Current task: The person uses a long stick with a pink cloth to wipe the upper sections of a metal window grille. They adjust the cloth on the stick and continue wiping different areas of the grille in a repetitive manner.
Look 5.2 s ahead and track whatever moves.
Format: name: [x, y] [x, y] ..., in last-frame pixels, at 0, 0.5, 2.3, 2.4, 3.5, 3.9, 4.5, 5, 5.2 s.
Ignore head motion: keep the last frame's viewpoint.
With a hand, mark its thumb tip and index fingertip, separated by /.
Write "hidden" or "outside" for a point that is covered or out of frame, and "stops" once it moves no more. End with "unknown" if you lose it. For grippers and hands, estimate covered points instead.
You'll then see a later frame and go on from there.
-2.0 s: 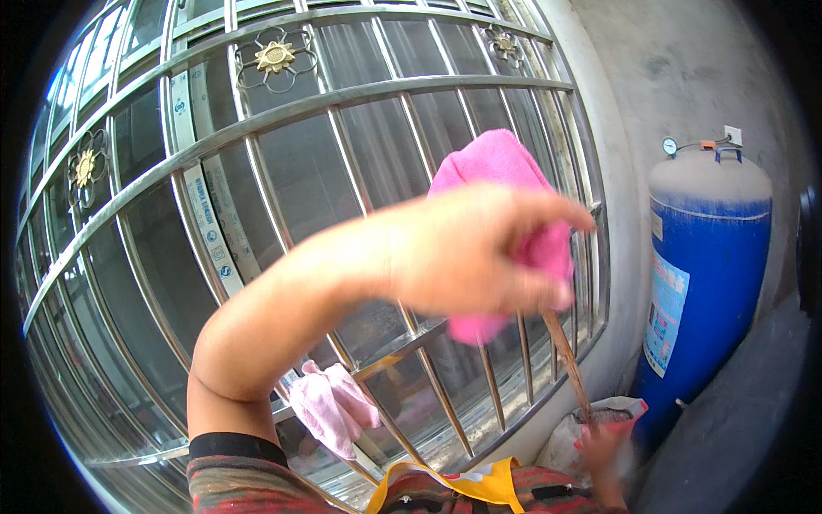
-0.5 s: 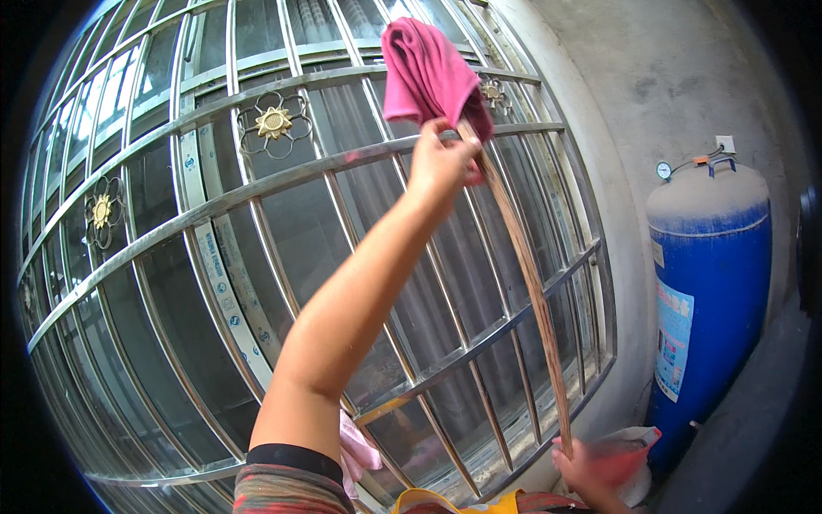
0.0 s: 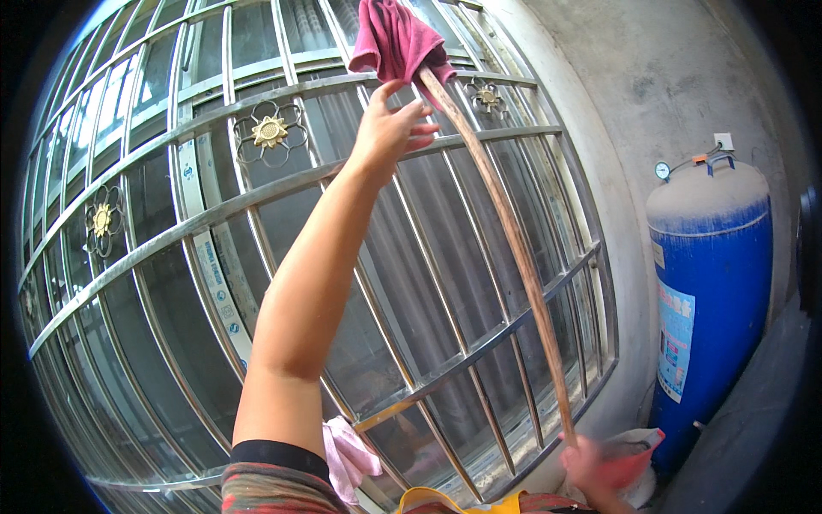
long wooden stick: [516, 238] [594, 187] [509, 74] [511, 76] [452, 38] [442, 35] [467, 54] [484, 77] [484, 74]
bright pink cloth: [396, 42] [456, 17] [406, 27] [405, 27] hidden hidden [420, 8] [392, 10] [391, 14]
left hand: [420, 102]/[411, 95] [329, 212]/[327, 215] [262, 225]/[262, 246] [262, 225]/[262, 246] [263, 234]/[259, 251] [265, 235]/[264, 249] [269, 233]/[267, 245] stops
right hand: [568, 449]/[562, 436] [637, 339]/[644, 311] [573, 133]/[568, 114] [579, 138]/[575, 119] [478, 68]/[479, 63] [450, 51]/[452, 51] [491, 98]/[492, 88] [532, 135]/[533, 123] [535, 133]/[531, 120]

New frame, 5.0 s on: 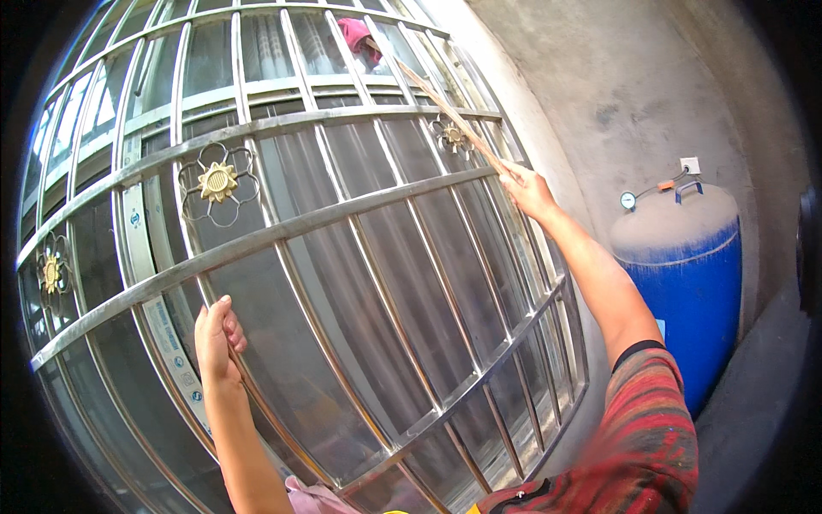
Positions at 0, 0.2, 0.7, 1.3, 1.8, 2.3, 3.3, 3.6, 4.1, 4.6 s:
long wooden stick: [452, 114] [453, 112] [450, 108] [433, 87] [421, 70] [410, 70] [420, 68] [430, 90] [455, 122] [497, 164]
bright pink cloth: [358, 37] [358, 41] [356, 38] [371, 27] hidden hidden hidden [405, 35] [418, 37] [427, 55]
left hand: [223, 298]/[223, 309] [224, 298]/[224, 309] [225, 298]/[224, 307] [219, 300]/[216, 315] [210, 304]/[209, 324] [205, 310]/[206, 327] [205, 308]/[206, 327] [206, 307]/[206, 325] [212, 301]/[211, 319] [217, 298]/[215, 313]
right hand: [501, 178]/[501, 163] [505, 176]/[501, 162] [496, 162]/[492, 154] [459, 123]/[448, 121] [435, 96]/[431, 96] [428, 92]/[422, 82] [430, 90]/[428, 89] [442, 117]/[437, 118] [475, 173]/[475, 162] [542, 246]/[541, 219]

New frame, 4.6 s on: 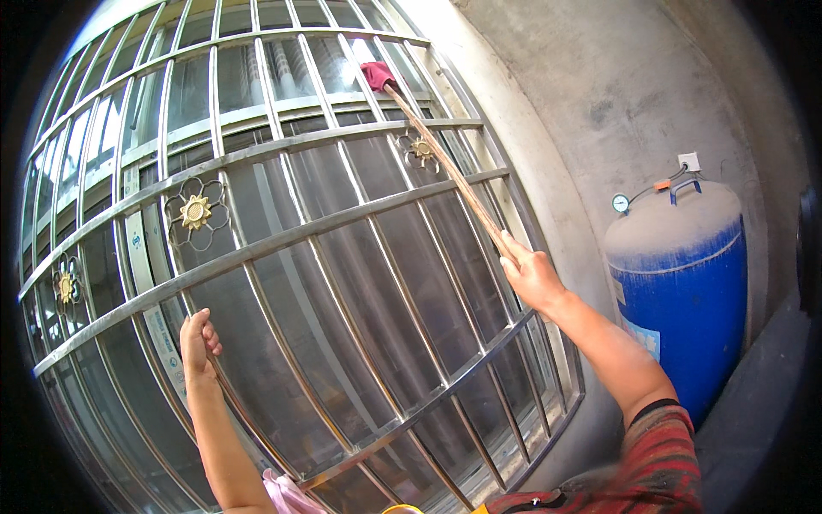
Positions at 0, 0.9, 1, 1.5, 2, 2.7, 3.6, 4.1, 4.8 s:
long wooden stick: [456, 177] [412, 121] [407, 115] [400, 97] [431, 131] [433, 131] [415, 134] [429, 166] [406, 102]
bright pink cloth: [378, 75] [377, 55] [380, 58] [372, 57] [363, 55] [365, 60] [372, 60] [369, 78] hidden
right hand: [505, 259]/[506, 231] [423, 156]/[424, 151] [416, 147]/[418, 143] [409, 126]/[410, 123] [461, 178]/[457, 162] [461, 171]/[456, 177] [431, 171]/[430, 182] [448, 207]/[447, 218] [416, 128]/[418, 134]

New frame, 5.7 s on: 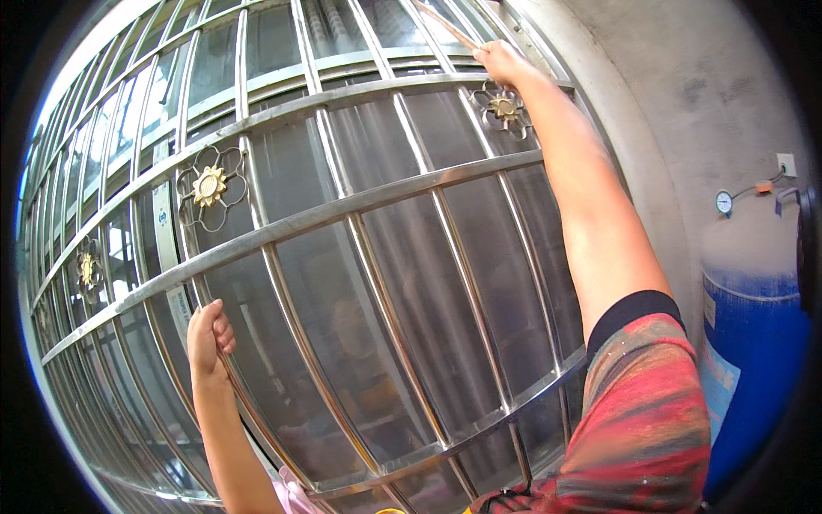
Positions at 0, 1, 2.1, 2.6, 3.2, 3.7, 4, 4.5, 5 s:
long wooden stick: [452, 31] [460, 29] [530, 97] [486, 78] [526, 132] [544, 153] [554, 177] [577, 182] [501, 167]
bright pink cloth: hidden hidden [395, 2] outside [390, 12] [443, 1] [439, 18] outside outside
left hand: [215, 300]/[212, 315] [211, 303]/[210, 319] [224, 298]/[220, 312] [223, 298]/[219, 312] [231, 296]/[228, 305] [231, 297]/[227, 308] [229, 296]/[227, 307] [227, 295]/[223, 306] [233, 294]/[231, 304]
right hand: [474, 54]/[480, 63] [480, 82]/[485, 75] [584, 168]/[587, 176] [506, 126]/[517, 139] [582, 236]/[576, 224] [589, 287]/[586, 267] [603, 334]/[606, 312] [616, 374]/[624, 344] [600, 385]/[607, 346]

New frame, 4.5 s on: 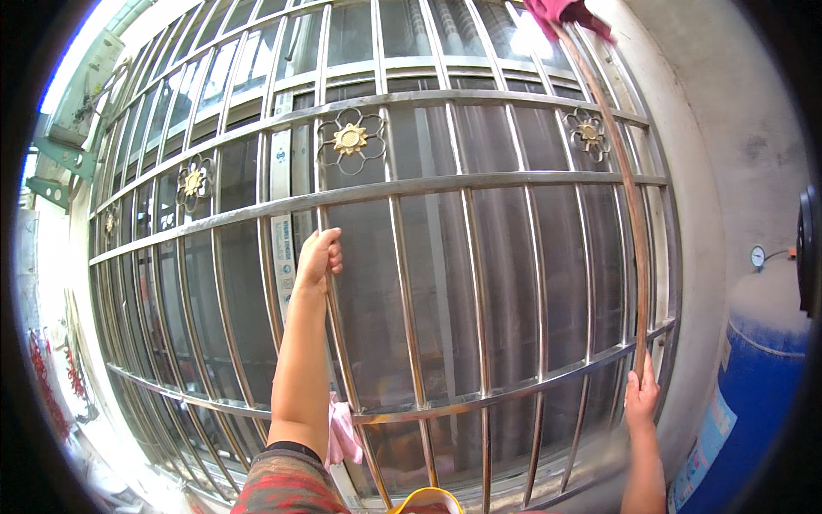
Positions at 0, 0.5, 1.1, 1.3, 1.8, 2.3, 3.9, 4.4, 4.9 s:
long wooden stick: [635, 206] [580, 179] [474, 187] [470, 137] [384, 68] [370, 71] [405, 186] [391, 122] [364, 111]
bright pink cloth: [563, 15] [433, 1] [323, 60] [294, 71] [278, 42] hidden [281, 64] [263, 61] [277, 42]
left hand: [337, 229]/[330, 238] [344, 230]/[338, 237] [356, 229]/[351, 236] [356, 228]/[353, 235] [355, 229]/[352, 235] [355, 231]/[351, 236] [354, 232]/[349, 236] [359, 231]/[355, 234] [362, 231]/[359, 233]
right hand: [633, 376]/[645, 352] [619, 368]/[630, 336] [541, 357]/[555, 315] [568, 275]/[577, 232] [422, 106]/[434, 108] [387, 90]/[389, 89] [454, 297]/[458, 250] [441, 196]/[444, 154] [385, 151]/[399, 127]

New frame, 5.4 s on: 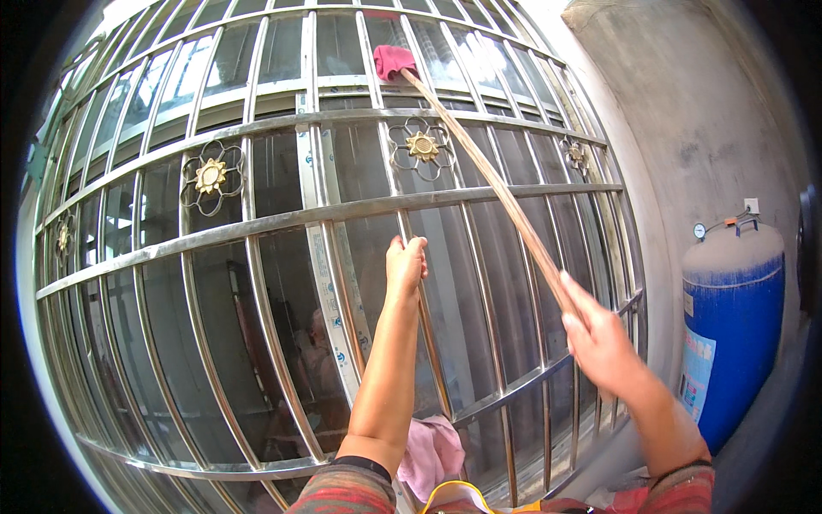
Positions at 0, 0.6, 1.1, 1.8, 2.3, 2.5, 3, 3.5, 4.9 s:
long wooden stick: [509, 202] [436, 88] [494, 173] [528, 125] [527, 97] [532, 108] [529, 115] [498, 145] [518, 203]
bright pink cloth: [394, 62] [376, 26] [343, 54] [345, 63] [348, 49] [334, 60] [378, 41] [373, 39] [442, 30]
right hand: [569, 314]/[566, 275] [457, 115]/[447, 108] [558, 251]/[549, 216] [641, 213]/[626, 181] [634, 173]/[617, 142] [645, 189]/[629, 158] [600, 183]/[588, 151] [553, 229]/[548, 203] [567, 353]/[549, 340]

